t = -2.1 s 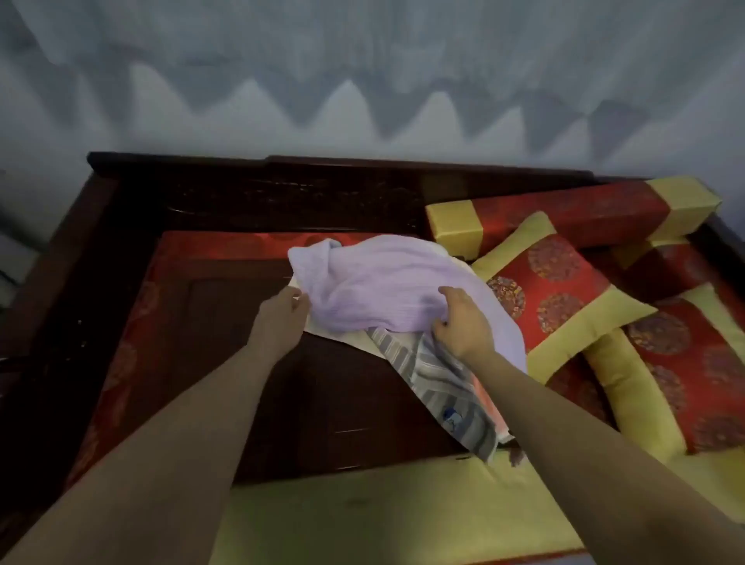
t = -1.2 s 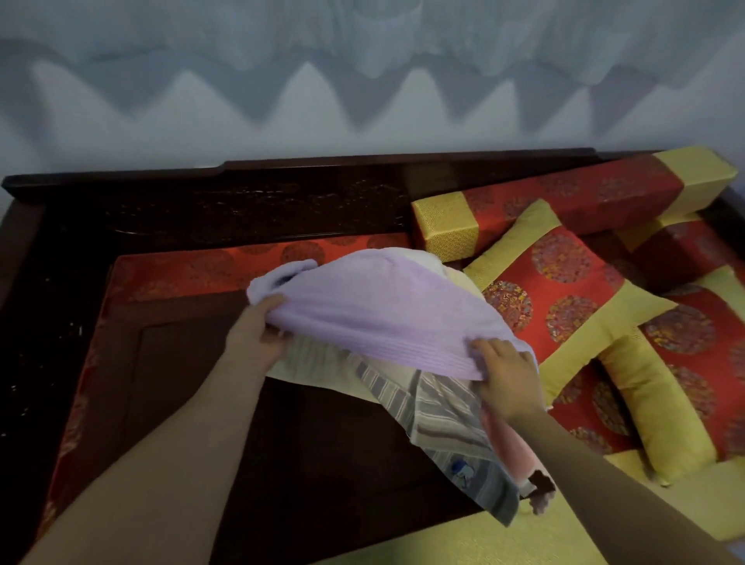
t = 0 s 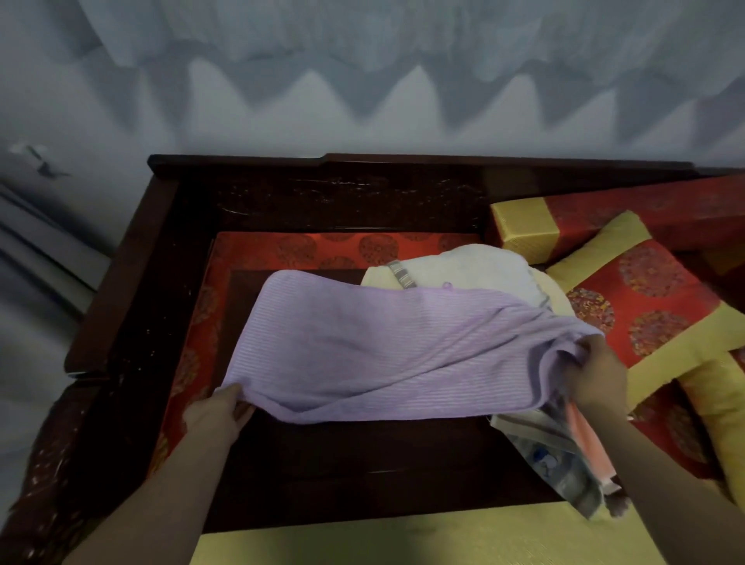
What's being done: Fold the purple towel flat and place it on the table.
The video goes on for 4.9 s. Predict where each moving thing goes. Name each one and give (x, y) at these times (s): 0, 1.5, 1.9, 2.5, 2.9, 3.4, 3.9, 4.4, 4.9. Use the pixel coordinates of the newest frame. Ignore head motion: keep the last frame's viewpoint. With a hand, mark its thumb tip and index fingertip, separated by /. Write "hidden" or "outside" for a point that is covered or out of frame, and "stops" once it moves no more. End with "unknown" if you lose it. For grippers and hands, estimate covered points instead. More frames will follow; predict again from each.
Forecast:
purple towel: (402, 352) (382, 351) (319, 359) (322, 364) (314, 357) (313, 356) (275, 201) (316, 269) (342, 365)
left hand: (249, 386)/(238, 387) (318, 337)/(320, 330) unknown
right hand: (573, 359)/(579, 353) (339, 326)/(333, 314) (396, 325)/(383, 323) (303, 293)/(299, 301) (267, 265)/(263, 271) (281, 258)/(283, 258) (362, 96)/(373, 88) (439, 273)/(445, 261) (457, 386)/(463, 379)

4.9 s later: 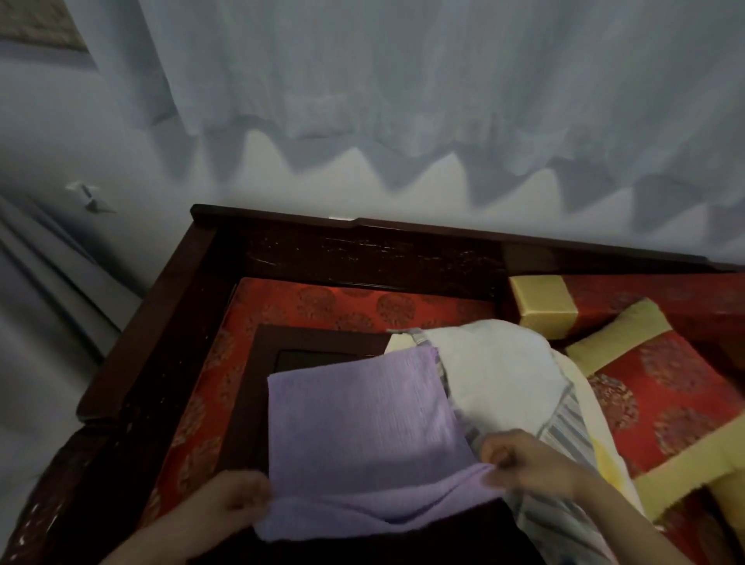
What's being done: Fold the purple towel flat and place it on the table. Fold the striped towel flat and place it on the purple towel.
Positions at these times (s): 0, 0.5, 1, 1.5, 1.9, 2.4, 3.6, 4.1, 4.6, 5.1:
purple towel: (363, 443) (356, 407) (349, 399) (317, 403) (305, 400) stops
grey striped towel: (518, 396) (518, 396) (518, 396) (518, 396) (518, 396) (530, 411) (527, 410) (492, 379) (464, 366) (460, 368)
left hand: (270, 507)/(276, 509) (275, 369)/(268, 368) (280, 374)/(271, 374) (251, 383)/(236, 379) (376, 365)/(373, 358) (454, 396)/(450, 391) (548, 518)/(517, 451) (505, 442)/(497, 432) (376, 344)/(368, 350) (380, 376)/(366, 362)
right hand: (487, 484)/(495, 479) (424, 349)/(426, 345) (421, 364)/(426, 363) (396, 379)/(400, 370) (526, 406)/(525, 395) (564, 436)/(534, 423) (554, 376)/(558, 362) (518, 325)/(511, 312) (466, 288)/(465, 296) (460, 316)/(464, 313)

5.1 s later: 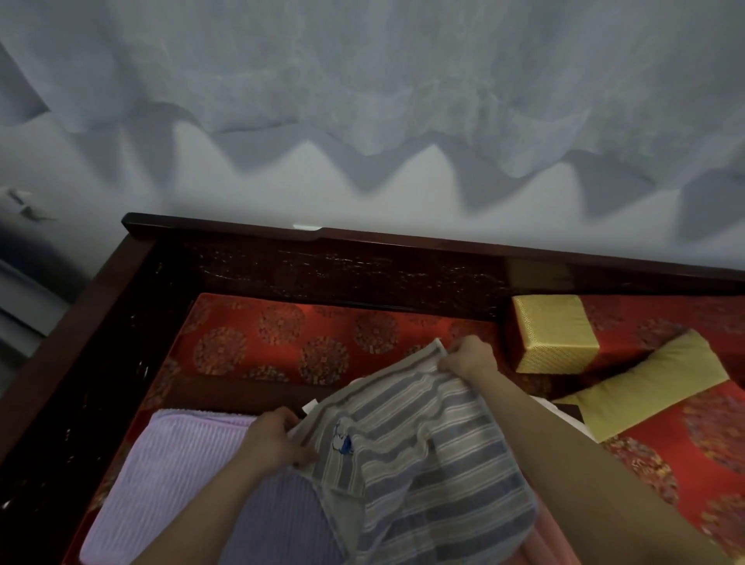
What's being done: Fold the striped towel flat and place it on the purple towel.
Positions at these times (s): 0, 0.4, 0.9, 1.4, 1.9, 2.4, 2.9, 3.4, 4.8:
grey striped towel: (419, 460) (425, 461) (424, 515) (483, 389) (447, 538) (424, 527) (435, 542) (444, 532) (420, 490)
left hand: (317, 456)/(302, 433) (309, 427)/(307, 428) (303, 487)/(307, 470) (263, 221)/(248, 222) outside outside outside outside (325, 469)/(324, 466)
right hand: (436, 366)/(442, 360) (468, 346)/(475, 344) (532, 421)/(524, 394) (713, 312)/(740, 291) outside/(623, 555) outside outside outside (519, 468)/(534, 475)

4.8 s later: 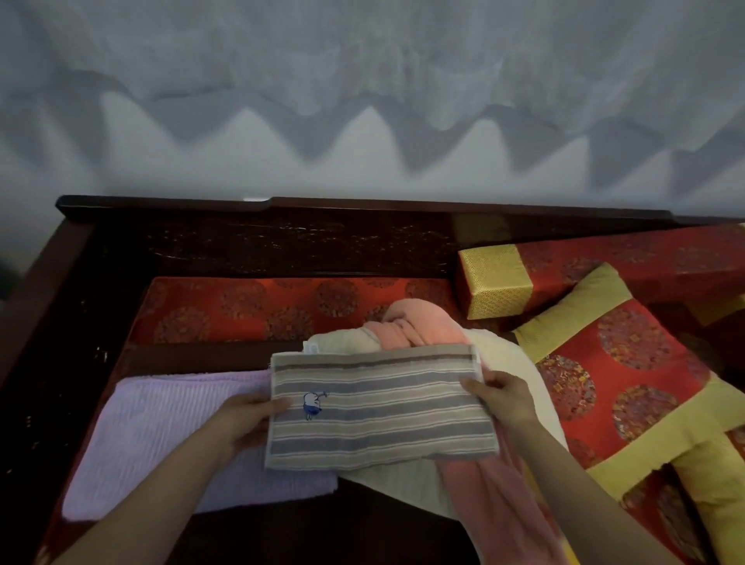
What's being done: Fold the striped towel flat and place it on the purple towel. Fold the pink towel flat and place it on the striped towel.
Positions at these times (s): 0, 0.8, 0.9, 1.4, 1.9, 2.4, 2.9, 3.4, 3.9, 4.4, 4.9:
grey striped towel: (378, 408) (208, 444) stops
pink towel: (477, 466) (477, 466) (477, 466) (477, 466) (457, 432) (443, 436) (445, 311) (387, 286) (343, 318) (381, 322) (372, 461)
left hand: (292, 402)/(292, 402) (102, 443)/(97, 452) (106, 444)/(96, 454) (283, 385)/(282, 377) (428, 422)/(432, 422) (417, 418)/(420, 424) (380, 319)/(396, 267) (311, 190)/(395, 123) outside (190, 328)/(162, 353) (269, 552)/(263, 552)
right hand: (462, 380)/(473, 384) (318, 409)/(330, 414) (320, 415)/(333, 414) (468, 395)/(478, 390) (502, 401)/(512, 404) (499, 396)/(507, 404) (671, 221)/(652, 234) (544, 308)/(517, 351) (561, 239)/(557, 244) (688, 334)/(678, 364) (498, 561)/outside

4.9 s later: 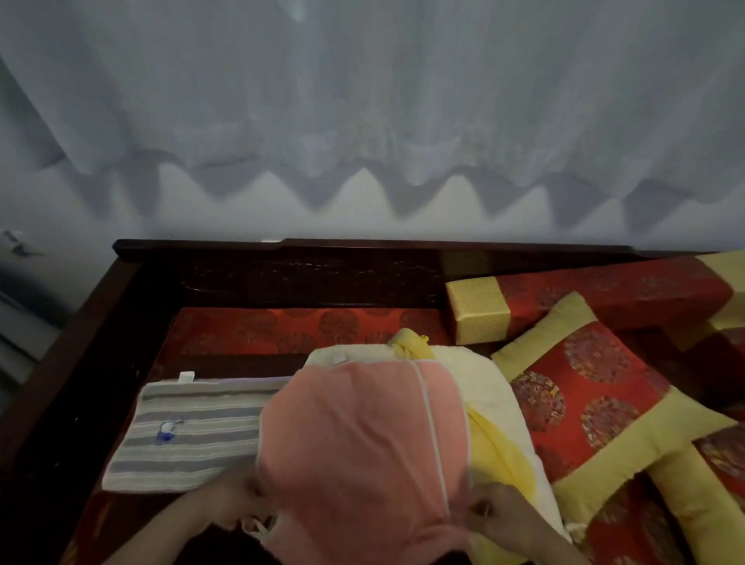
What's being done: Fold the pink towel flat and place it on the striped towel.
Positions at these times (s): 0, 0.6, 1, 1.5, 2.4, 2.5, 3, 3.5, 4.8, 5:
pink towel: (363, 460) (358, 436) (372, 430) (375, 436) (378, 430) (381, 417) (393, 344) (368, 258) (367, 462) (366, 463)
left hand: (272, 506)/(267, 506) (295, 416)/(308, 385) (328, 383)/(327, 384) (307, 374)/(312, 360) (339, 363)/(337, 363) (335, 346)/(334, 345) (306, 287)/(308, 291) (279, 203)/(258, 189) (291, 412)/(292, 416) (295, 422)/(282, 425)
right hand: (455, 520)/(461, 528) (406, 377)/(407, 374) (449, 372)/(450, 367) (455, 378)/(450, 372) (462, 374)/(466, 371) (472, 365)/(471, 358) (522, 267)/(521, 261) (521, 195)/(522, 195) (442, 415)/(442, 415) (433, 415)/(445, 404)

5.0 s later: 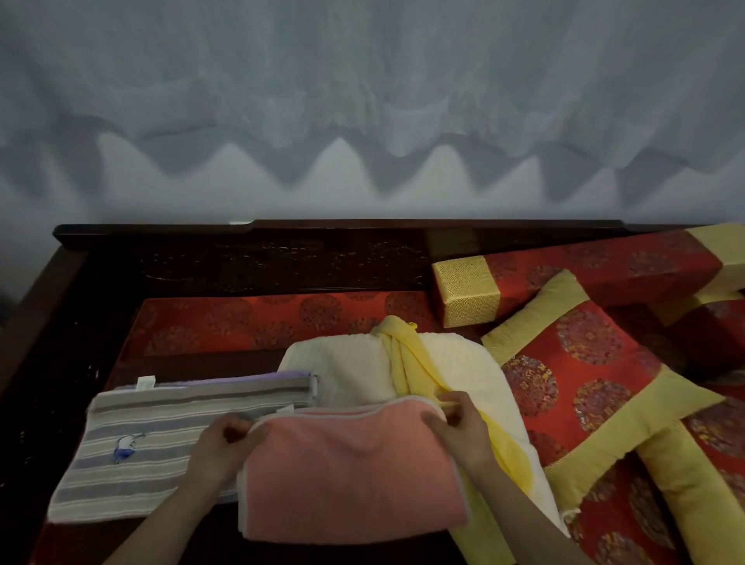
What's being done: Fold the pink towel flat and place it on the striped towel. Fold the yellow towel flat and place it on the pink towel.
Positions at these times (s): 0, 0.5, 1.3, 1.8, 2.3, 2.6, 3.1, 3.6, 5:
pink towel: (352, 472) (349, 462) (190, 439) (180, 446) stops
yellow towel: (477, 448) (477, 448) (477, 448) (477, 448) (477, 448) (452, 448) (435, 452) (436, 381) (361, 460)
left hand: (270, 431)/(256, 434) (271, 433)/(266, 434) (97, 396)/(77, 403) (127, 446)/(123, 416) (309, 424)/(299, 401) (362, 399)/(366, 400) (413, 346)/(405, 357) (329, 256)/(324, 255) (198, 446)/(199, 441)
right hand: (424, 414)/(437, 400) (454, 413)/(455, 417) (292, 386)/(299, 360) (236, 431)/(269, 381) (440, 390)/(456, 374) (438, 397)/(441, 395) (430, 469)/(418, 449) (508, 397)/(511, 396) (528, 490)/(521, 481)

